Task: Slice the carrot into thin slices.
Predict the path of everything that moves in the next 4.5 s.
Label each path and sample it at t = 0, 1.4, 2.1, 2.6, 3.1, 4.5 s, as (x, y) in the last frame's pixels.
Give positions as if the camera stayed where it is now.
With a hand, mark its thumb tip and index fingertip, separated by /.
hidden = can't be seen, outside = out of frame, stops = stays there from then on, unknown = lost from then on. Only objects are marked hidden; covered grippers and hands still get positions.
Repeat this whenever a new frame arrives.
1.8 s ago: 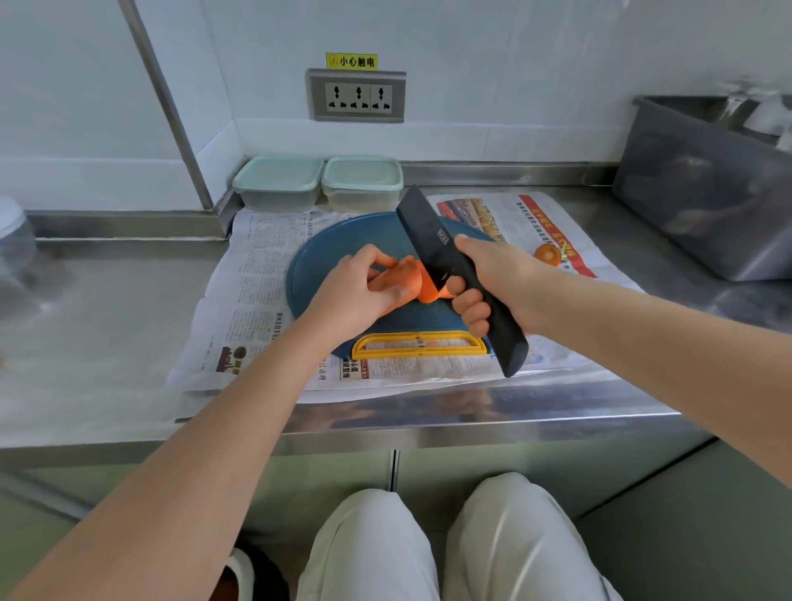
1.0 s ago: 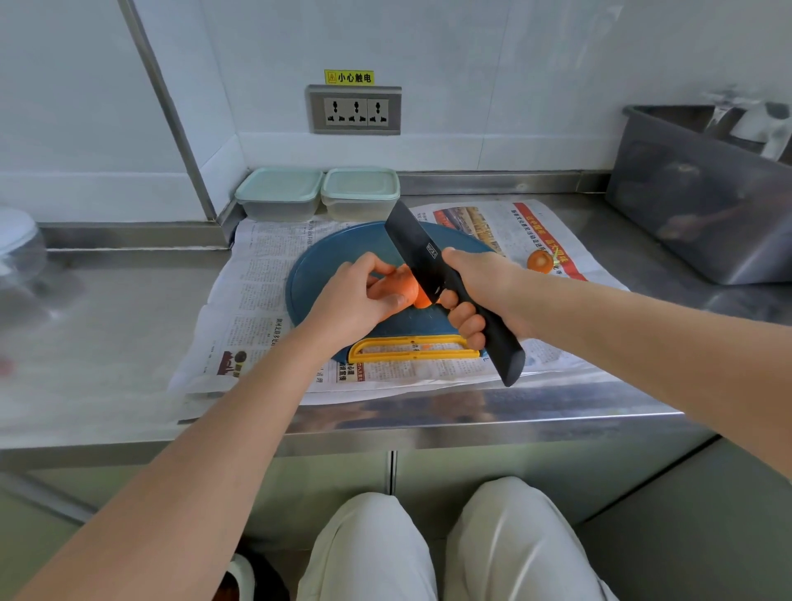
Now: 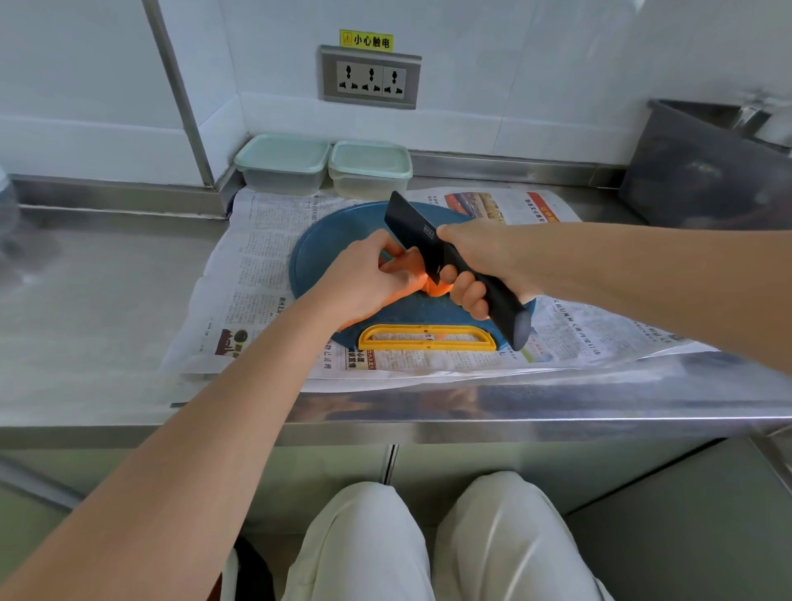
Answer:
black kitchen knife: (449, 260) (466, 270) (456, 259) (427, 279) (432, 279) (472, 290)
right hand: (440, 233)/(450, 269) (461, 238)/(468, 291) (446, 240)/(458, 271) (419, 252)/(427, 301) (429, 254)/(427, 301) (473, 288)/(463, 220)

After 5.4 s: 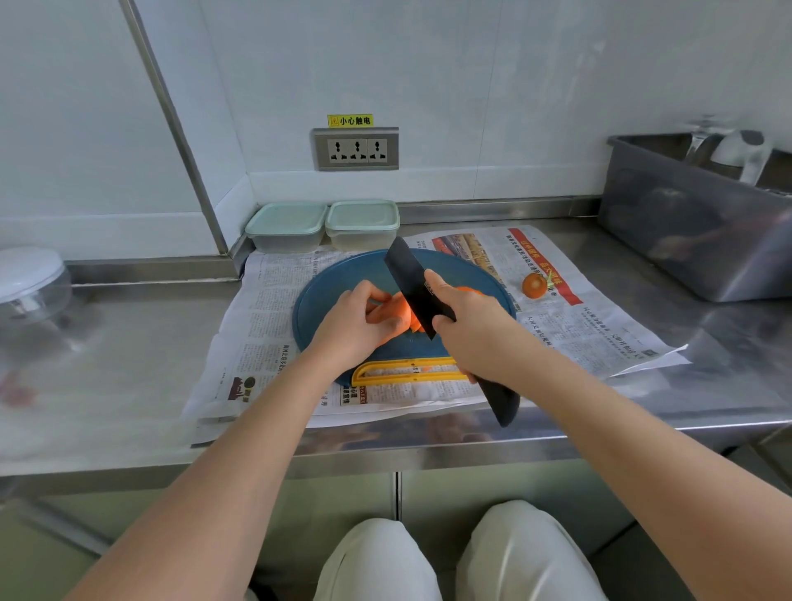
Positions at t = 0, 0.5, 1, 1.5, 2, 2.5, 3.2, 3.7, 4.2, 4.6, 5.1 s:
black kitchen knife: (441, 317) (439, 299) (421, 315) (423, 319) (435, 308) (433, 311) (420, 314) (413, 329) (432, 303) (428, 308) (426, 306)
left hand: (406, 316)/(388, 297) (405, 311)/(388, 299) (409, 310)/(391, 301) (406, 310)/(387, 299) (402, 312)/(385, 298) (406, 310)/(389, 299) (406, 307)/(388, 303) (398, 302)/(385, 297) (399, 306)/(384, 299) stops
right hand: (439, 313)/(425, 258) (427, 288)/(415, 281) (420, 309)/(401, 294) (423, 318)/(405, 267) (435, 304)/(411, 250) (433, 306)/(407, 257) (417, 309)/(395, 285) (410, 335)/(401, 278) (432, 302)/(406, 252) (428, 308)/(400, 253) (427, 305)/(401, 250)

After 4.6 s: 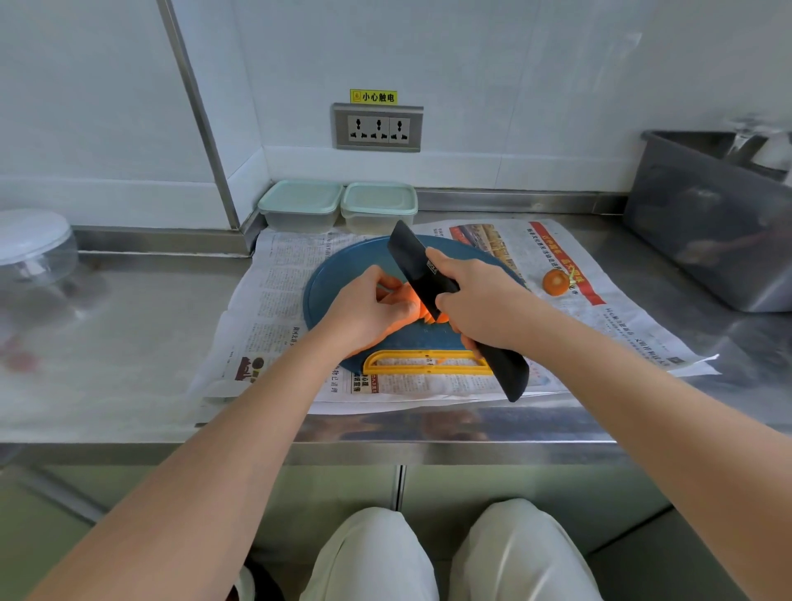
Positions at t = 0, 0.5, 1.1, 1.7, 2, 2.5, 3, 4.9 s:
black kitchen knife: (448, 297) (446, 296) (450, 289) (442, 289) (437, 299) (423, 318) (448, 301) (426, 311)
right hand: (449, 298)/(422, 238) (448, 294)/(423, 235) (444, 286)/(425, 273) (425, 280)/(418, 282) (429, 295)/(412, 289) (418, 325)/(414, 264) (450, 302)/(432, 246) (419, 301)/(417, 290)

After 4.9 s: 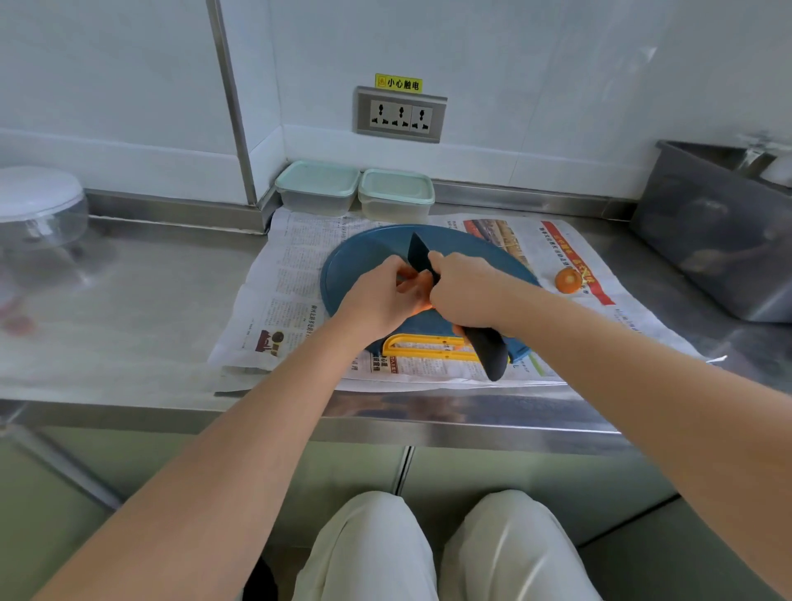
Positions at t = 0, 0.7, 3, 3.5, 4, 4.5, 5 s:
black kitchen knife: (448, 296) (467, 280) (440, 299) (442, 303) (462, 289) (455, 289) (455, 287)
right hand: (443, 286)/(439, 276) (469, 277)/(448, 226) (430, 296)/(429, 272) (443, 310)/(438, 252) (464, 288)/(444, 232) (458, 290)/(437, 237) (457, 291)/(436, 237)

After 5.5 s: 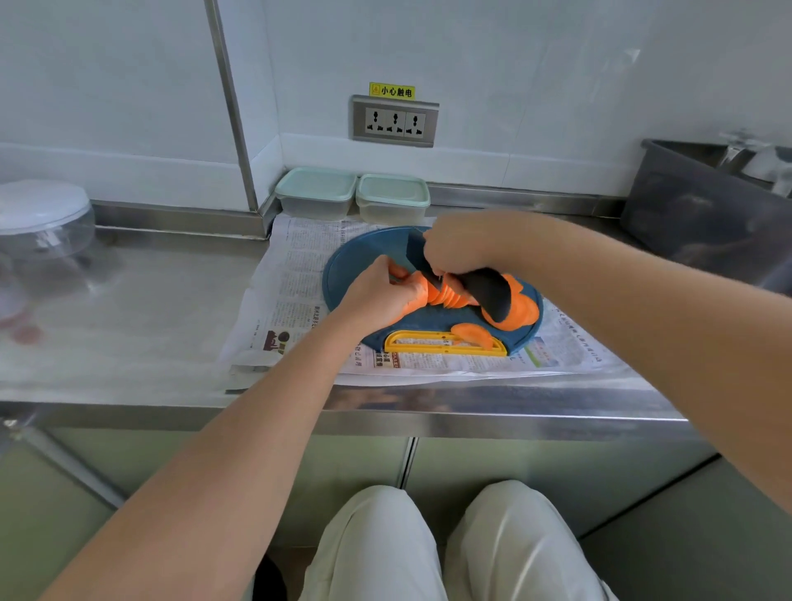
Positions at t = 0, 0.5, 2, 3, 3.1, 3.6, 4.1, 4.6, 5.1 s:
black kitchen knife: (450, 269) (438, 281) (556, 278) (526, 273) (520, 271) (473, 292) (452, 302) (453, 292) (448, 292)
carrot: (405, 295) (402, 304) (431, 271) (367, 280) (366, 283) (380, 306) (387, 299) (389, 293) (389, 290)
left hand: (419, 281)/(406, 282) (418, 288)/(402, 290) (491, 323)/(486, 318) (410, 268)/(388, 250) (398, 282)/(370, 253) (394, 319)/(391, 283) (387, 304)/(396, 283) (386, 300)/(397, 282) (385, 294)/(398, 279)
right hand: (433, 250)/(437, 264) (426, 273)/(429, 291) (549, 278)/(542, 252) (521, 275)/(532, 265) (518, 274)/(521, 262) (470, 290)/(461, 231) (453, 296)/(428, 255) (452, 285)/(423, 241) (450, 288)/(420, 243)

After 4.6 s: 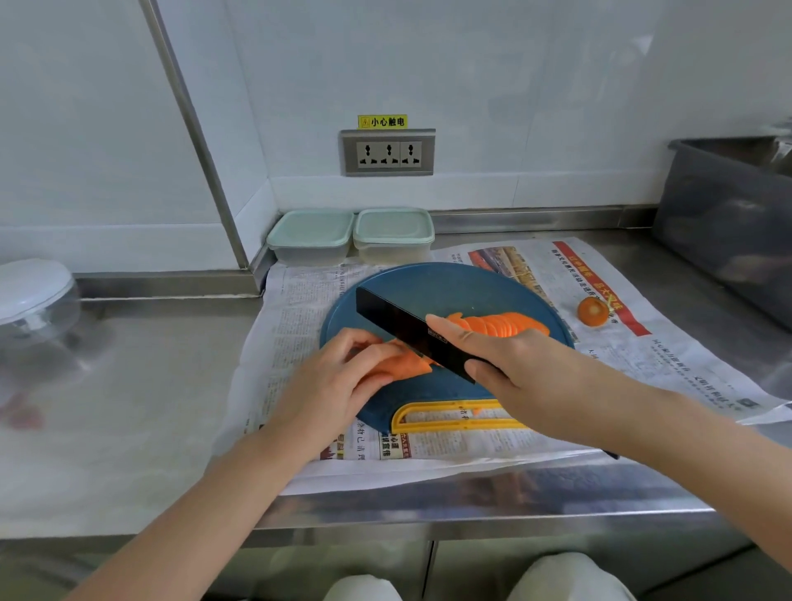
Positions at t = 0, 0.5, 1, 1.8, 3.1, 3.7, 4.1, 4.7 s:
black kitchen knife: (465, 363) (460, 365) (465, 360) (448, 361) (421, 366) (460, 353) stops
right hand: (464, 354)/(425, 304) (461, 360)/(421, 307) (451, 348)/(408, 306) (440, 350)/(403, 306) (423, 371)/(394, 316) (452, 341)/(411, 298) stops

